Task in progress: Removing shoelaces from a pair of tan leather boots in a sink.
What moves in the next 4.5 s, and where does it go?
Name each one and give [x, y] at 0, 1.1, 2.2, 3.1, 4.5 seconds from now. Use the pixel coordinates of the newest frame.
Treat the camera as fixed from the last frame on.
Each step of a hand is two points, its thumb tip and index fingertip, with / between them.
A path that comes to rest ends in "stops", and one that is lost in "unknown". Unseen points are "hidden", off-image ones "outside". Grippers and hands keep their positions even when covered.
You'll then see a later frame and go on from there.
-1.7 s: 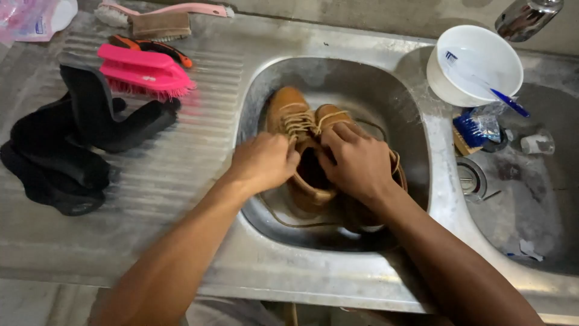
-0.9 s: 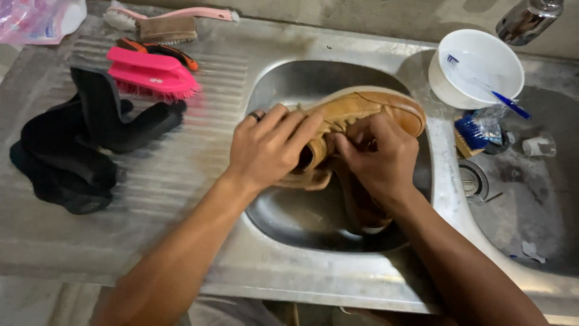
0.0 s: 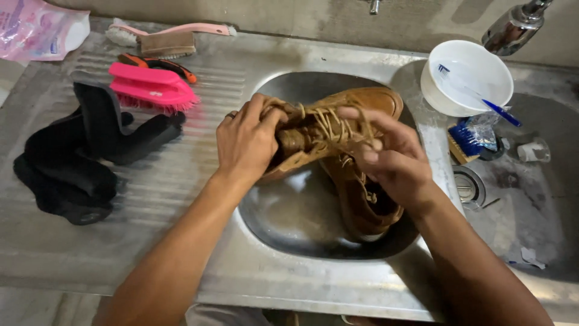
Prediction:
tan shoelace: [342, 125] [316, 169] [339, 135] [337, 136] [344, 145]
left hand: [276, 118]/[279, 123] [296, 153]/[292, 102] [296, 130]/[306, 131] [301, 122]/[309, 131] [289, 140]/[294, 130]
right hand: [364, 160]/[344, 113] [328, 279]/[336, 292] [369, 127]/[339, 164] [341, 156]/[343, 147] [382, 149]/[359, 134]

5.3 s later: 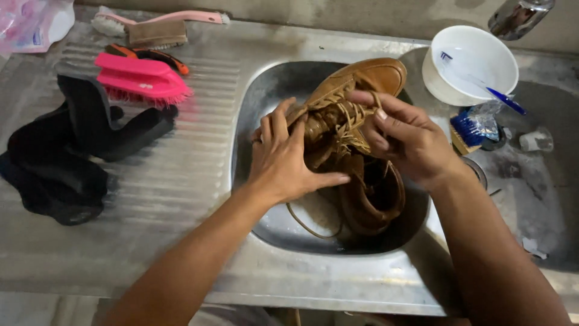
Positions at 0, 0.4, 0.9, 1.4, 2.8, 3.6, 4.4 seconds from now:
tan leather boot: [335, 109] [333, 106] [309, 91] [349, 111] [330, 102] [331, 116] [338, 124]
tan shoelace: [351, 113] [352, 111] [320, 146] [344, 120] [331, 130] [308, 181] [340, 144]
left hand: [351, 182]/[307, 120] [302, 143]/[304, 131] [295, 133]/[286, 117] [327, 148]/[311, 137] [313, 149]/[295, 109] [313, 153]/[297, 112] [304, 136]/[296, 156]
right hand: [378, 114]/[354, 90] [398, 143]/[354, 108] [428, 199]/[376, 204] [349, 131]/[358, 121] [323, 215]/[312, 196] [283, 302]/[243, 265] [337, 144]/[351, 150]

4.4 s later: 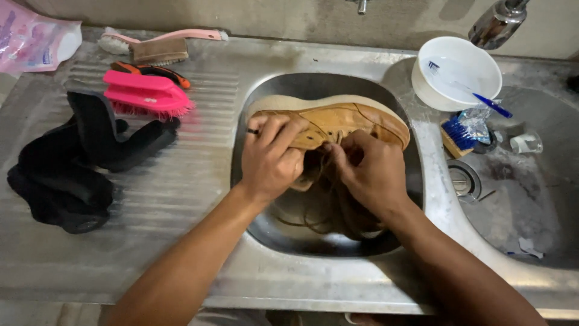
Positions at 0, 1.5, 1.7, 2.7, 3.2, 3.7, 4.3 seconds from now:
tan leather boot: [330, 127] [308, 104] [306, 101] [332, 126] [325, 123] [326, 126] [324, 130]
tan shoelace: [333, 147] [308, 179] [301, 190] [327, 153] [332, 132] [372, 138] [376, 143]
left hand: [298, 139]/[291, 158] [253, 125]/[270, 109] [255, 116]/[269, 110] [297, 127]/[292, 124] [303, 141]/[282, 123] [305, 144]/[288, 132] [308, 145]/[292, 137]
right hand: [331, 147]/[344, 152] outside/[268, 293] outside/[253, 304] [331, 153]/[334, 146] [355, 153]/[340, 127] [533, 158]/[481, 170] [488, 158]/[472, 124]

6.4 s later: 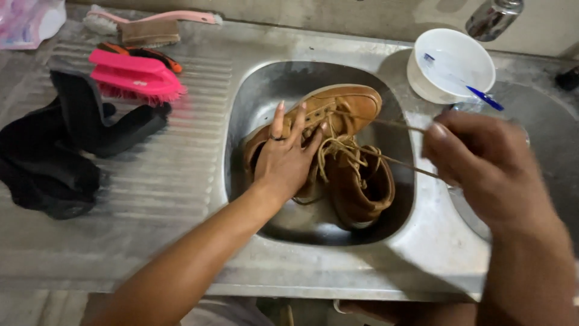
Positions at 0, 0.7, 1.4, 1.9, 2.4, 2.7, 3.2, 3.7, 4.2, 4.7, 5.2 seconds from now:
tan leather boot: [318, 122] [320, 126] [314, 118] [317, 118] [320, 115] [316, 109] [320, 116] [321, 117] [322, 115] [325, 116] [315, 107]
tan shoelace: [380, 140] [369, 137] [361, 134] [345, 109] [356, 118] [338, 112] [349, 116] [344, 113] [339, 120] [444, 129] [347, 75]
left hand: [304, 159]/[325, 129] [310, 154]/[326, 132] [307, 152]/[312, 132] [311, 154]/[317, 128] [315, 144]/[328, 125] [304, 141]/[317, 113] [306, 147]/[317, 119] [313, 154]/[324, 135] [316, 152]/[323, 137] [319, 137]/[327, 131] [360, 189]/[371, 181]

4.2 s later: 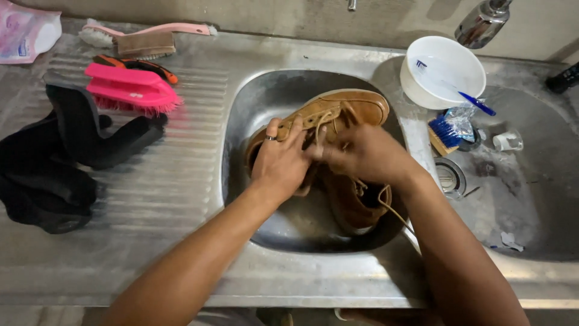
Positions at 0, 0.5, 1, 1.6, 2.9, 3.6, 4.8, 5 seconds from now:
tan shoelace: [333, 127] [435, 134] [336, 86] [278, 164] [519, 177] [456, 174] [456, 173] [451, 172]
left hand: [312, 158]/[318, 143] [315, 144]/[321, 138] [355, 194]/[365, 187] [248, 98]/[266, 109] [330, 166]/[333, 146] [352, 205]/[335, 192] [340, 208]/[335, 188] [340, 206]/[334, 189]
right hand: [324, 153]/[335, 159] [486, 70]/[484, 97] [400, 4]/[378, 45] [279, 156]/[270, 162] [518, 157]/[513, 166] [453, 178]/[492, 176] [446, 186]/[468, 183] [447, 181]/[461, 179]

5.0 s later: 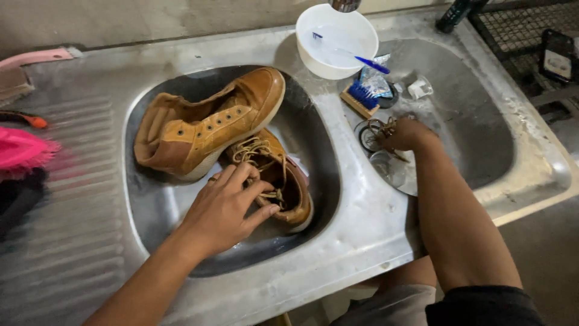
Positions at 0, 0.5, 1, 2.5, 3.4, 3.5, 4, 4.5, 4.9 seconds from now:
tan leather boot: [279, 181] [279, 181] [279, 181] [279, 181] [279, 181] [279, 181] [268, 191] [261, 199] [252, 200]
tan shoelace: [382, 133] [391, 93] [402, 102] [437, 109] [391, 134] stops
tan shoelace: [253, 152] [253, 152] [253, 152] [253, 152] [253, 152] [253, 152] [254, 158] [253, 160] [242, 160]
white plastic bowl: [337, 41] [337, 41] [369, 56] [403, 129] stops
blue and white toothbrush: [352, 54] [352, 54] [386, 72] hidden hidden hidden hidden hidden hidden
left hand: [275, 207]/[267, 190] [276, 210]/[268, 191] [276, 210]/[268, 192] [276, 210]/[269, 190] [277, 209]/[269, 192] [278, 205]/[266, 192] [257, 200]/[248, 198] [254, 174]/[245, 157] [240, 165]/[246, 185]
right hand: [380, 143]/[392, 136] [397, 48]/[397, 54] [400, 74]/[399, 86] [461, 71]/[449, 95] [369, 98]/[369, 99] [329, 132]/[315, 115] [280, 187]/[276, 179] [259, 162]/[270, 180] [244, 184]/[245, 176]

